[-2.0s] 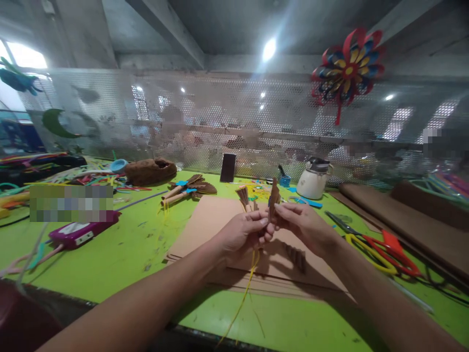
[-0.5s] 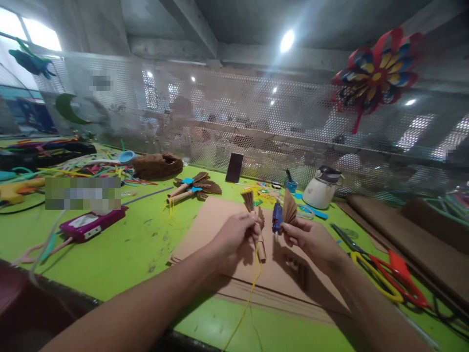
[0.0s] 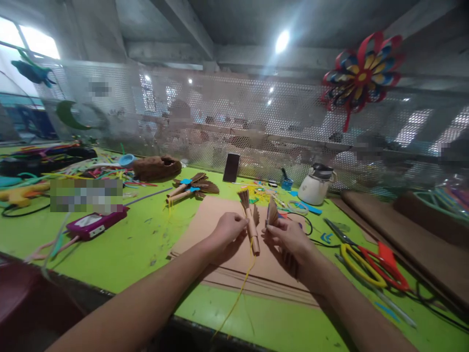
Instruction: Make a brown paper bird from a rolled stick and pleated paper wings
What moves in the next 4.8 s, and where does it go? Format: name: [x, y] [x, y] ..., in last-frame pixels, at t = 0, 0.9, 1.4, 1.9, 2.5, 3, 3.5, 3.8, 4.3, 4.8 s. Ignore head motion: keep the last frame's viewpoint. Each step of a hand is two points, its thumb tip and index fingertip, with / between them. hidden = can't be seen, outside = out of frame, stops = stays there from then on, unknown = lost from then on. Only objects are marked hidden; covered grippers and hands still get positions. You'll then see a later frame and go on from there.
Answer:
rolled brown paper bird body with fan tail: [251, 225] [257, 224] [260, 229] [257, 229] [255, 220] [256, 218] [257, 221] [257, 220] [254, 217] [251, 213]
pleated brown paper wing: [272, 213] [263, 210] [262, 208] [263, 206] [264, 205] [264, 207] [261, 207] [261, 207] [262, 204] [264, 203]
left hand: [252, 221]/[249, 227] [260, 223]/[260, 220] [263, 235]/[268, 227] [262, 232]/[265, 221] [263, 227]/[262, 227] [267, 228]/[266, 224] [267, 228]/[267, 225] [265, 227]/[265, 224] [262, 222]/[263, 220] [261, 222]/[259, 217]
right hand: [265, 227]/[266, 228] [266, 220]/[271, 227] [264, 225]/[268, 236] [268, 228]/[265, 236] [266, 233]/[264, 239] [269, 227]/[266, 236] [265, 229]/[262, 236] [264, 229]/[261, 236] [262, 221]/[256, 223] [260, 223]/[253, 225]

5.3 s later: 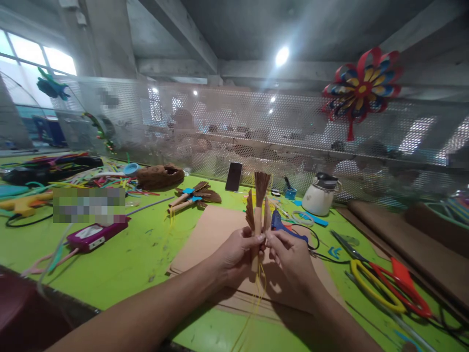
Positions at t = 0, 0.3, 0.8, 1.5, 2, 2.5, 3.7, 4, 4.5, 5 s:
rolled brown paper bird body with fan tail: [257, 227] [261, 229] [266, 227] [264, 226] [263, 226] [254, 219] [250, 216] [250, 214] [244, 209] [248, 209]
pleated brown paper wing: [267, 217] [269, 218] [276, 219] [278, 217] [282, 214] [264, 239] [252, 253] [251, 246] [259, 215] [263, 225]
blue hot glue gun: [283, 227] [283, 227] [283, 227] [283, 227] [283, 227] [283, 227] [279, 227] [278, 228] [316, 209] [303, 225]
left hand: [267, 241]/[266, 235] [268, 246]/[268, 238] [272, 242]/[277, 240] [270, 245]/[273, 233] [270, 237]/[271, 238] [265, 229]/[262, 234] [260, 228]/[262, 225] [259, 228]/[263, 225] [248, 235]/[258, 224] [246, 239]/[263, 229]
right hand: [266, 234]/[261, 242] [268, 235]/[266, 246] [275, 237]/[276, 251] [273, 234]/[275, 248] [279, 231]/[278, 242] [267, 238]/[271, 253] [290, 229]/[284, 227] [288, 238]/[283, 225] [302, 222]/[297, 217] [300, 232]/[289, 241]

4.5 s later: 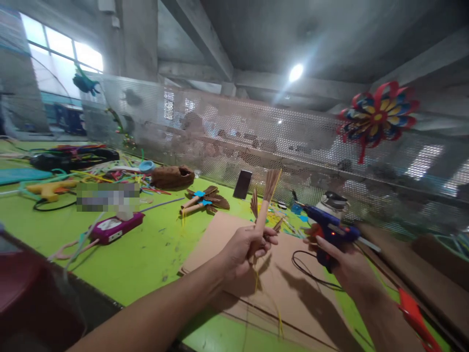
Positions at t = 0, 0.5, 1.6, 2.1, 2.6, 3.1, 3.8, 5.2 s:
rolled brown paper bird body with fan tail: [261, 220] [266, 220] [267, 221] [269, 222] [268, 221] [268, 221] [266, 220] [276, 236]
pleated brown paper wing: [276, 228] [281, 238] [285, 239] [288, 242] [289, 241] [289, 242] [291, 234] [310, 248]
blue hot glue gun: [331, 229] [319, 243] [321, 241] [322, 240] [320, 239] [319, 239] [324, 230] [286, 238]
left hand: [264, 245]/[274, 236] [264, 250]/[281, 241] [265, 251]/[281, 244] [266, 254]/[281, 246] [265, 253]/[280, 246] [265, 253]/[280, 245] [265, 250]/[279, 242] [272, 265]/[286, 262]
right hand: [317, 240]/[310, 234] [317, 250]/[303, 257] [318, 248]/[314, 267] [317, 244]/[313, 265] [316, 243]/[316, 271] [316, 243]/[313, 268] [315, 232]/[310, 242] [298, 264]/[292, 254]

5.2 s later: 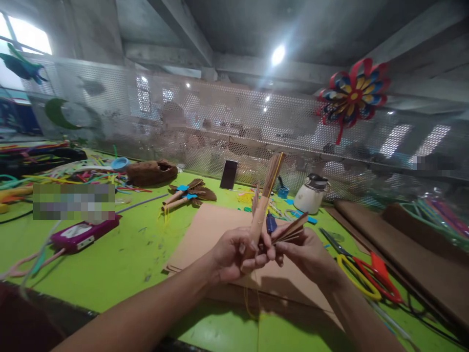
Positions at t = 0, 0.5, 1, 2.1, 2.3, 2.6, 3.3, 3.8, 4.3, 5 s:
rolled brown paper bird body with fan tail: [257, 223] [263, 225] [273, 235] [275, 236] [275, 236] [274, 236] [274, 234] [274, 229] [273, 229] [274, 225]
pleated brown paper wing: [289, 231] [301, 225] [304, 221] [304, 217] [304, 217] [303, 216] [302, 215] [301, 216] stops
left hand: [254, 252]/[267, 247] [262, 241]/[277, 237] [269, 230]/[285, 245] [270, 232]/[286, 244] [270, 233]/[286, 245] [270, 234]/[283, 244] [270, 234]/[281, 244] [276, 241]/[280, 249] [277, 245]/[273, 238] [271, 244]/[274, 237]
right hand: [278, 247]/[273, 238] [292, 236]/[288, 236] [291, 234]/[289, 235] [291, 233]/[289, 233] [290, 232]/[286, 231] [287, 232]/[286, 232] [284, 233]/[286, 231] [280, 234]/[283, 232] [279, 234]/[283, 233] [283, 236]/[283, 234]

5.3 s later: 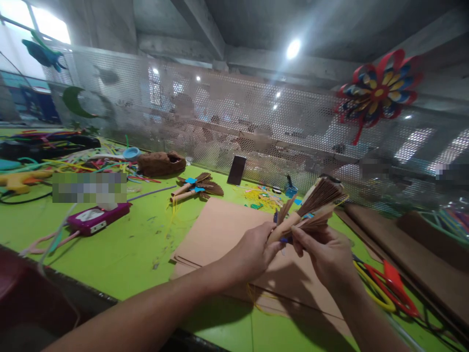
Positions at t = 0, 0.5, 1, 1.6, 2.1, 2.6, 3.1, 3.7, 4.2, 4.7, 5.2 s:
rolled brown paper bird body with fan tail: [287, 225] [286, 227] [285, 228] [283, 226] [283, 224] [282, 224] [280, 223] [272, 216] [272, 213] stops
pleated brown paper wing: [317, 218] [314, 217] [313, 218] [309, 224] [306, 226] [306, 223] [304, 224] [289, 247] [291, 247] [292, 247] [299, 241]
left hand: [281, 245]/[284, 236] [284, 245]/[286, 238] [288, 248]/[286, 240] [282, 238]/[280, 244] [279, 236]/[277, 243] [276, 238]/[278, 238] [275, 237]/[277, 238] [269, 229]/[265, 236] [268, 227]/[265, 238] [266, 226]/[264, 233] [267, 225]/[267, 223]
right hand: [296, 232]/[295, 232] [292, 230]/[293, 236] [289, 230]/[292, 235] [287, 233]/[289, 237] [285, 232]/[288, 236] [288, 230]/[289, 232] [287, 231]/[287, 232] [277, 246]/[271, 238] [275, 243]/[270, 238] [274, 242]/[270, 237] [278, 241]/[281, 228]

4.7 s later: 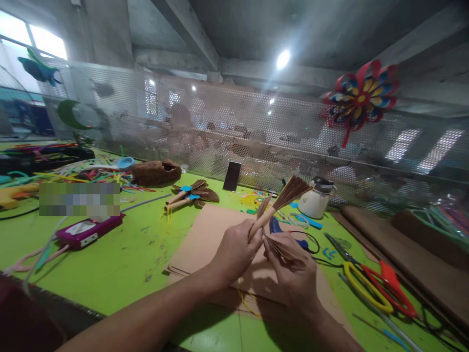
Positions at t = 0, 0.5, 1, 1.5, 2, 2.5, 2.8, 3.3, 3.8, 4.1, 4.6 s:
rolled brown paper bird body with fan tail: [265, 217] [266, 217] [264, 215] [265, 215] [266, 215] [272, 219] [274, 219] [271, 222] [272, 224] stops
pleated brown paper wing: [285, 251] [291, 246] [292, 242] [289, 243] [298, 232] [305, 223] [300, 220] [296, 222] stops
left hand: [260, 231]/[259, 239] [260, 231]/[261, 228] [257, 229]/[257, 224] [256, 231]/[256, 228] [263, 229]/[262, 220] [275, 233]/[272, 224] [274, 238]/[271, 233] [272, 237]/[270, 236] [273, 240]/[271, 237] [274, 240]/[271, 236] [274, 241]/[275, 238]
right hand: [268, 248]/[263, 243] [271, 246]/[274, 233] [274, 241]/[273, 236] [270, 240]/[269, 237] [281, 235]/[279, 228] [291, 229]/[289, 221] [295, 226]/[289, 221] [303, 220]/[293, 225] [292, 224]/[288, 230] stops

